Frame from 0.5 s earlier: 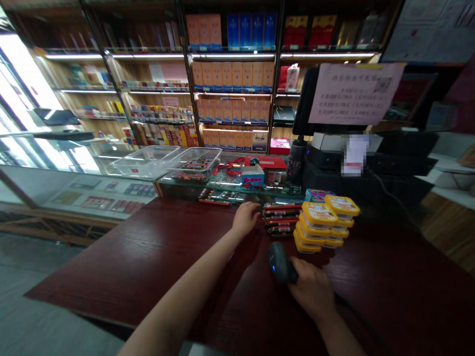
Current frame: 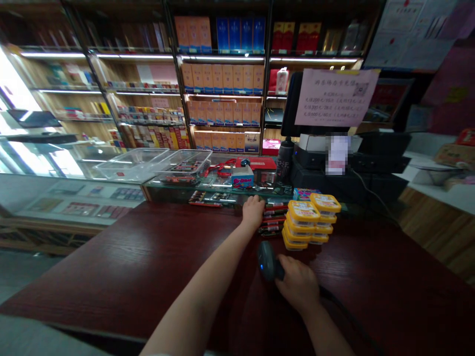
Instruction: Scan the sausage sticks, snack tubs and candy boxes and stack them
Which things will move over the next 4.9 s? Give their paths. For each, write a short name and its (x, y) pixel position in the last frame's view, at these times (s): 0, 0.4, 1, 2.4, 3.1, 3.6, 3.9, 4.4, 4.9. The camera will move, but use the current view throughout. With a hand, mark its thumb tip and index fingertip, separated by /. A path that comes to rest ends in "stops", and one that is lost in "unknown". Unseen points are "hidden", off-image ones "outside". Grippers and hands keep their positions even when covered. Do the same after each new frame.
dark wrapped sausage stick: (272, 207) (262, 206) (236, 226) (237, 226) (210, 217) (207, 211) (203, 208) stops
left hand: (263, 207)/(263, 208) (248, 215)/(249, 211) (225, 239)/(226, 235) (226, 240)/(228, 235) (195, 221)/(201, 217) (203, 212)/(206, 212) (202, 208)/(204, 210) (247, 214)/(250, 211) (256, 216)/(260, 214)
right hand: (283, 276)/(278, 264) (283, 276)/(277, 265) (265, 272)/(266, 258) (267, 271)/(267, 259) (276, 279)/(271, 267) stops

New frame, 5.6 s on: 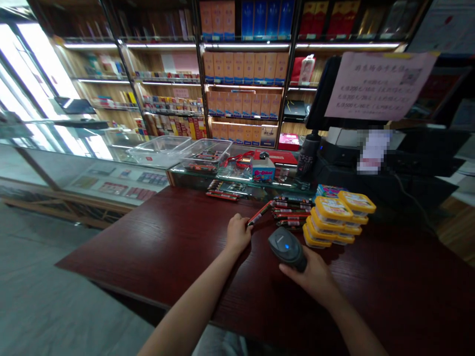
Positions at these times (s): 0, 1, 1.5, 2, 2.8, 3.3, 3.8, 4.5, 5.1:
dark gray barcode scanner: (287, 248) (290, 254) (287, 258) (286, 258) (287, 255) (286, 255) (286, 255) (299, 239) (293, 250)
red wrapped sausage stick: (259, 214) (260, 211) (224, 204) (223, 201) stops
dark wrapped sausage stick: hidden hidden hidden hidden hidden (292, 201) (261, 205) (263, 215) (260, 212)
left hand: (252, 226)/(252, 224) (248, 226)/(250, 219) (209, 206)/(215, 203) (222, 203)/(225, 200) (272, 205)/(275, 202) (281, 201)/(284, 200) (257, 216)/(258, 214) (253, 225)/(256, 220) (247, 224)/(252, 217)
right hand: (284, 263)/(284, 251) (299, 266)/(295, 255) (299, 269)/(293, 257) (300, 270)/(292, 257) (301, 268)/(294, 258) (302, 268)/(295, 260) (301, 270)/(295, 260) (297, 251)/(297, 242) (303, 261)/(300, 252)

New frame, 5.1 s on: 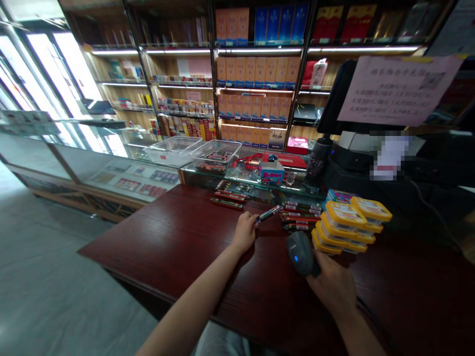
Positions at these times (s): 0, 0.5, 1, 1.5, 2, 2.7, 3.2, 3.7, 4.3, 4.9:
dark gray barcode scanner: (301, 253) (298, 261) (296, 261) (296, 258) (294, 257) (295, 256) (303, 245) (306, 242) (302, 257) (298, 258)
dark wrapped sausage stick: (268, 214) (227, 208) (230, 203) (229, 200) (228, 202) (228, 202) (228, 202) (228, 202) hidden hidden
dark wrapped sausage stick: hidden hidden hidden hidden (298, 205) (274, 208) (265, 214) (266, 214) (253, 214) (229, 207)
left hand: (255, 224)/(261, 218) (215, 209)/(220, 206) (230, 203)/(233, 203) (242, 206)/(245, 202) (287, 206)/(291, 206) (259, 217)/(262, 213) (253, 226)/(254, 220) (252, 226)/(254, 221) (235, 219)/(242, 213) (230, 210)/(233, 208)
right hand: (312, 266)/(309, 256) (307, 272)/(304, 260) (309, 272)/(302, 260) (308, 271)/(302, 260) (309, 272)/(302, 260) (308, 271)/(304, 262) (300, 257)/(301, 245) (301, 253)/(302, 243) (310, 269)/(309, 258) (308, 269)/(306, 263)

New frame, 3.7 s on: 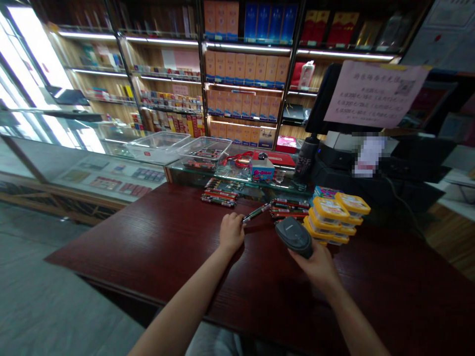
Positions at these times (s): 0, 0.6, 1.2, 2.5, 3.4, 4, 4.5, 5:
dark gray barcode scanner: (295, 237) (291, 252) (288, 253) (288, 251) (288, 250) (290, 244) (289, 248) (288, 253)
dark wrapped sausage stick: (257, 212) (243, 213) (219, 206) (216, 203) (216, 203) (216, 203) (216, 203) hidden
red wrapped sausage stick: hidden hidden hidden (289, 210) (266, 209) (264, 213) (265, 214) (225, 208)
left hand: (243, 225)/(245, 219) (225, 218)/(233, 212) (220, 209)/(223, 207) (280, 212)/(281, 209) (262, 216)/(263, 218) (261, 218)/(260, 215) (260, 218)/(259, 216) (211, 197)/(210, 205)
right hand: (290, 248)/(291, 239) (299, 263)/(297, 252) (297, 264)/(295, 258) (301, 264)/(298, 258) (298, 261)/(296, 257) (286, 254)/(285, 247) (294, 259)/(294, 250) (296, 263)/(294, 253)

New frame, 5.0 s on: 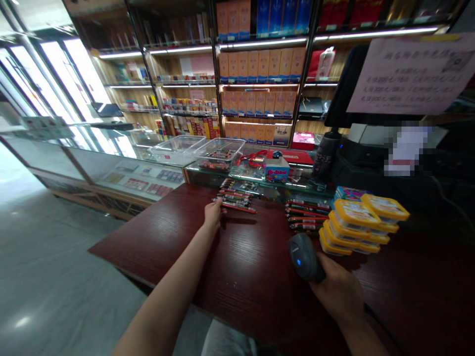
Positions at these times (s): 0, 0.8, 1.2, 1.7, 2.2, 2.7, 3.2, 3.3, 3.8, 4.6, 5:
red wrapped sausage stick: hidden hidden hidden hidden (309, 211) (280, 210) (278, 214) (278, 215) (278, 212) (230, 214) (229, 213)
left hand: (225, 197)/(224, 204) (239, 213)/(241, 206) (235, 208)/(239, 208) (280, 218)/(285, 212) (302, 218)/(305, 215) (270, 217)/(273, 222) (270, 219)/(273, 219) (270, 219)/(273, 219) (268, 219)/(271, 217) (225, 215)/(230, 208) (227, 214)/(233, 209)
right hand: (314, 269)/(312, 259) (312, 272)/(310, 259) (312, 270)/(309, 259) (315, 267)/(316, 266) (317, 269)/(316, 265) (315, 273)/(312, 265) (304, 262)/(303, 247) (304, 262)/(303, 248) (319, 267)/(317, 255) (316, 271)/(314, 258) (315, 271)/(314, 260)

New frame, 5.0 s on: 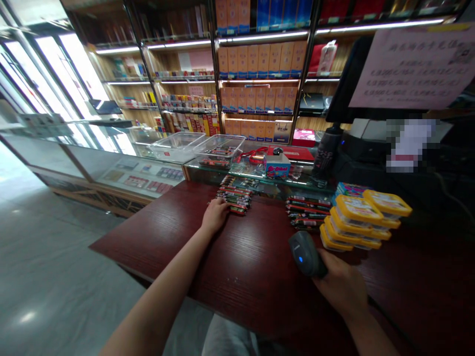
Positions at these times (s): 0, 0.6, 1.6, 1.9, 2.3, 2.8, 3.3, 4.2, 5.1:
red wrapped sausage stick: hidden hidden (282, 208) (279, 209) (278, 210) (279, 208) (240, 188) (240, 188) (235, 191)
left hand: (228, 211)/(233, 206) (277, 218)/(281, 213) (271, 221)/(271, 218) (271, 220)/(270, 217) (271, 220)/(270, 216) (265, 218)/(271, 212) (227, 189)/(233, 185) (237, 186)/(240, 186) (291, 200)/(294, 201)
right hand: (316, 266)/(314, 255) (319, 266)/(319, 264) (317, 266)/(315, 261) (303, 261)/(303, 246) (305, 261)/(304, 251) (316, 263)/(316, 252) (315, 268)/(311, 256) stops

